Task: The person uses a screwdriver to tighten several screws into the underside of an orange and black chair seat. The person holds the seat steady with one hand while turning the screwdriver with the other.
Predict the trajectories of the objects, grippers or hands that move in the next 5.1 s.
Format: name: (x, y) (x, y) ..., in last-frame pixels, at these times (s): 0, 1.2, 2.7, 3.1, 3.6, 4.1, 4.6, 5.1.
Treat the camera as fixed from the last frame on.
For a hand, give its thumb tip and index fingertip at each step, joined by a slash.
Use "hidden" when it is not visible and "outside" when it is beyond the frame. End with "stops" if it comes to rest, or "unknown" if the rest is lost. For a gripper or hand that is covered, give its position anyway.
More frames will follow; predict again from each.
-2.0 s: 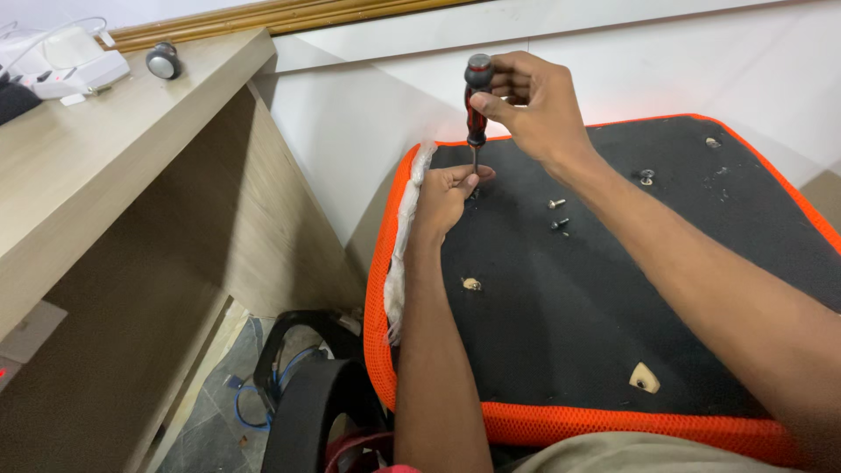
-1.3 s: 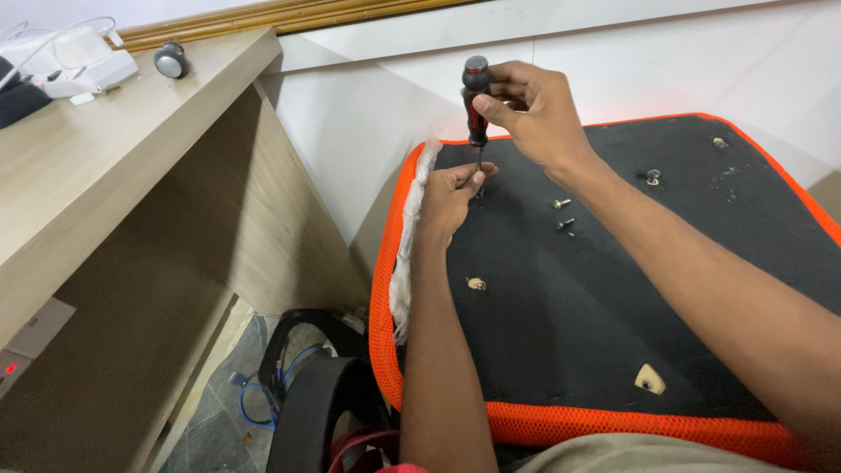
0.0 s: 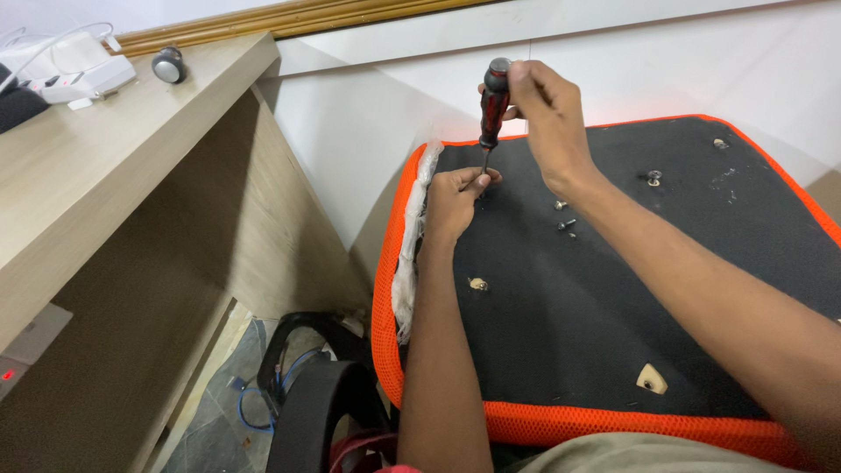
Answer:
left hand: (487, 177)/(496, 175) (490, 172)/(495, 166) stops
right hand: (515, 68)/(490, 83) (491, 87)/(477, 74) (485, 94)/(480, 74) (475, 102)/(478, 82) (482, 96)/(476, 77) (484, 92)/(472, 76) (481, 92)/(480, 66) (473, 102)/(484, 50)

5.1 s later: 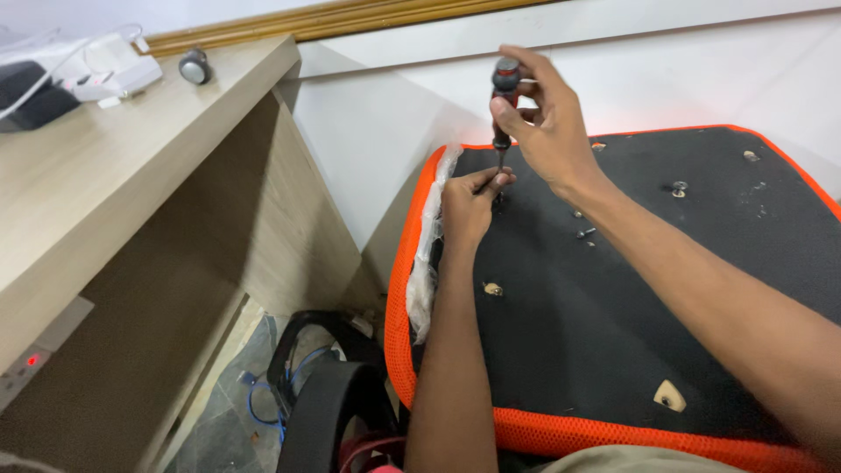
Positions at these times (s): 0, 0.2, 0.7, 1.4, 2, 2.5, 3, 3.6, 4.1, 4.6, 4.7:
red and black screwdriver: (502, 129) (502, 132) (502, 128) (509, 126) (509, 124) (515, 119) (514, 117) (500, 121) (497, 125) stops
right hand: (491, 108)/(503, 56) (500, 112)/(509, 55) (506, 99)/(519, 78) (520, 92)/(515, 70) (518, 90)/(513, 74) (517, 90)/(525, 77) (524, 87)/(523, 60) (507, 86)/(510, 69) (498, 97)/(497, 84) (502, 97)/(502, 84) (503, 91)/(496, 79)

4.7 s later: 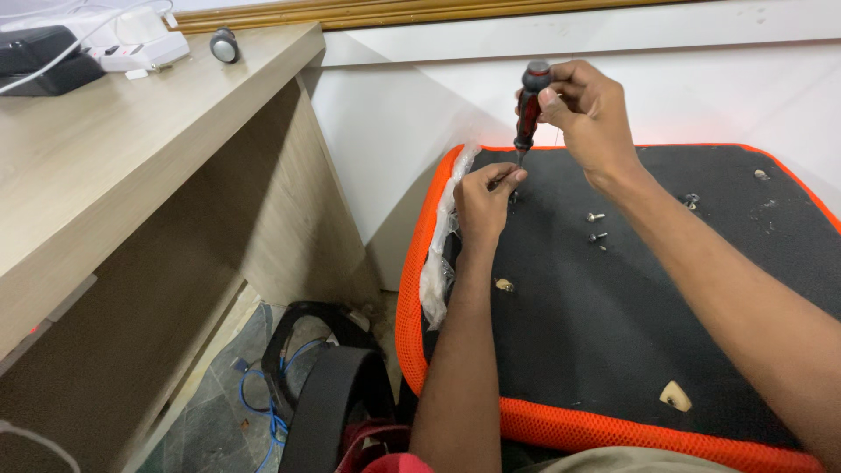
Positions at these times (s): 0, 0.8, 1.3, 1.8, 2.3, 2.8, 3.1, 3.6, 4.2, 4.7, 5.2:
right hand: (539, 90)/(532, 78) (520, 121)/(522, 97) (536, 111)/(534, 99) (536, 121)/(537, 99) (540, 128)/(537, 111) (538, 130)/(536, 111) (532, 131)/(528, 110) (534, 123)/(524, 112) (522, 136)/(525, 121) (531, 132)/(529, 121) (531, 130)/(530, 120)

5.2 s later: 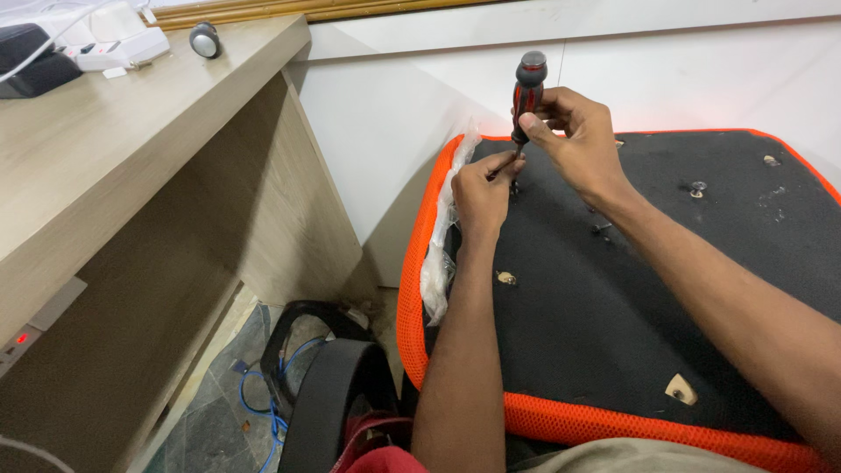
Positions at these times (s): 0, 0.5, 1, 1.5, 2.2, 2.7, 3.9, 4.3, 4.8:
red and black screwdriver: (523, 118) (521, 117) (526, 118) (540, 110) (686, 102) (702, 125) (768, 115) (759, 112) (759, 112)
dark metal screw: (515, 189) (515, 190) (518, 190) hidden hidden (569, 195) (572, 202) stops
left hand: (521, 160)/(516, 150) (519, 162)/(514, 154) (528, 163)/(520, 155) (526, 166)/(522, 156) (530, 180)/(516, 185) (573, 188)/(583, 187) (696, 189)/(701, 168) (706, 194)/(696, 166) (698, 177)/(700, 171)
right hand: (523, 120)/(521, 109) (522, 123)/(517, 106) (520, 128)/(519, 110) (543, 113)/(533, 97) (699, 86)/(697, 88) (718, 122)/(734, 125) (775, 104)/(802, 93) (756, 100)/(788, 85) (753, 92)/(793, 81)

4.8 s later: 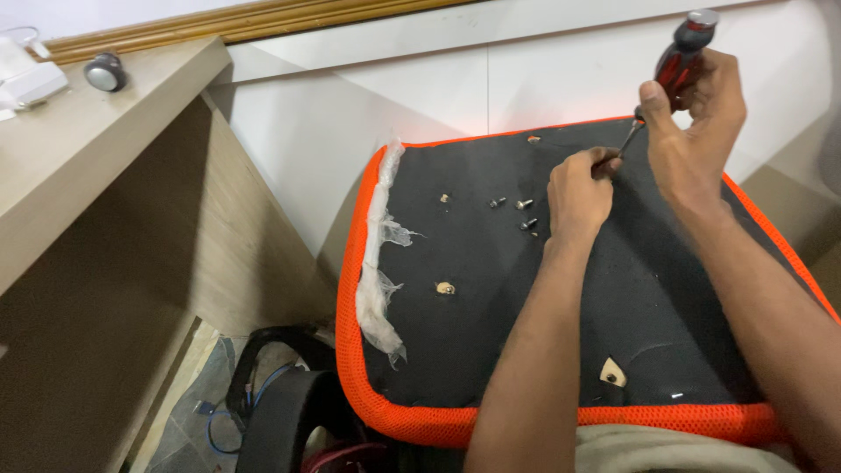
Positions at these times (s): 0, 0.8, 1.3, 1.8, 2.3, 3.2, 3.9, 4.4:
red and black screwdriver: (654, 95) (640, 84) (630, 89) (635, 93) (644, 94) (627, 93) (643, 93) (648, 92)
left hand: (613, 161)/(615, 154) (616, 144)/(621, 140) (600, 152)/(610, 140) (619, 138)/(615, 127) (619, 145)/(616, 140) (600, 152)/(612, 139) (610, 151)/(619, 137) (610, 151)/(617, 140)
right hand: (641, 77)/(676, 63) (645, 78)/(639, 81) (615, 127)/(617, 126) (623, 129)/(618, 124) (623, 126)/(628, 129) (624, 129)/(615, 131) (622, 128)/(623, 129) (625, 128)/(624, 122)

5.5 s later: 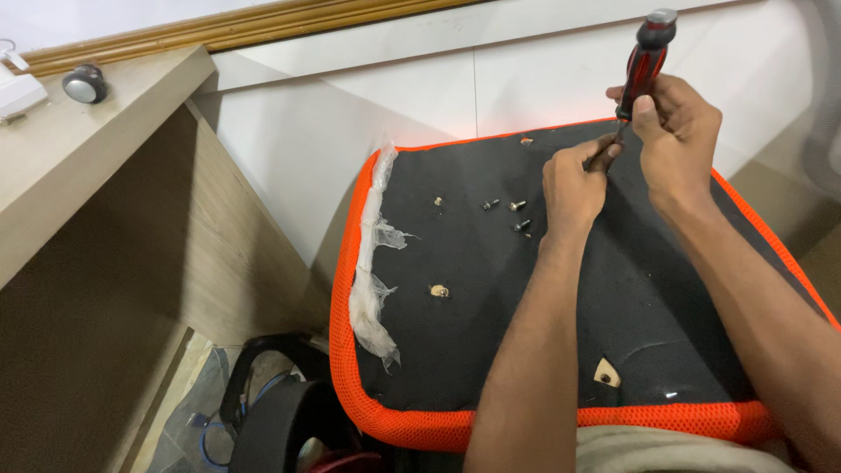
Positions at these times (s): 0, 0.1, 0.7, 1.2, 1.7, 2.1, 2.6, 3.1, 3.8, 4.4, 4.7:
red and black screwdriver: (631, 96) (626, 97) (631, 101) (637, 102) (637, 105) (635, 104) (619, 109) (629, 100) (636, 99) (626, 103) (629, 104)
left hand: (616, 145)/(617, 136) (615, 143)/(613, 137) (614, 147)/(617, 139) (618, 150)/(618, 141) (620, 153)/(618, 146) (622, 152)/(613, 150) (621, 151)/(613, 144) (625, 148)/(615, 146) (621, 155)/(613, 153) (623, 139)/(619, 129) (624, 144)/(616, 141)
right hand: (637, 96)/(629, 80) (631, 99)/(627, 85) (642, 92)/(635, 84) (632, 92)/(637, 87) (626, 95)/(635, 90) (617, 106)/(635, 86) (627, 99)/(626, 86) (625, 100)/(646, 88) (649, 90)/(649, 82) (629, 93)/(624, 83) (620, 101)/(632, 73)

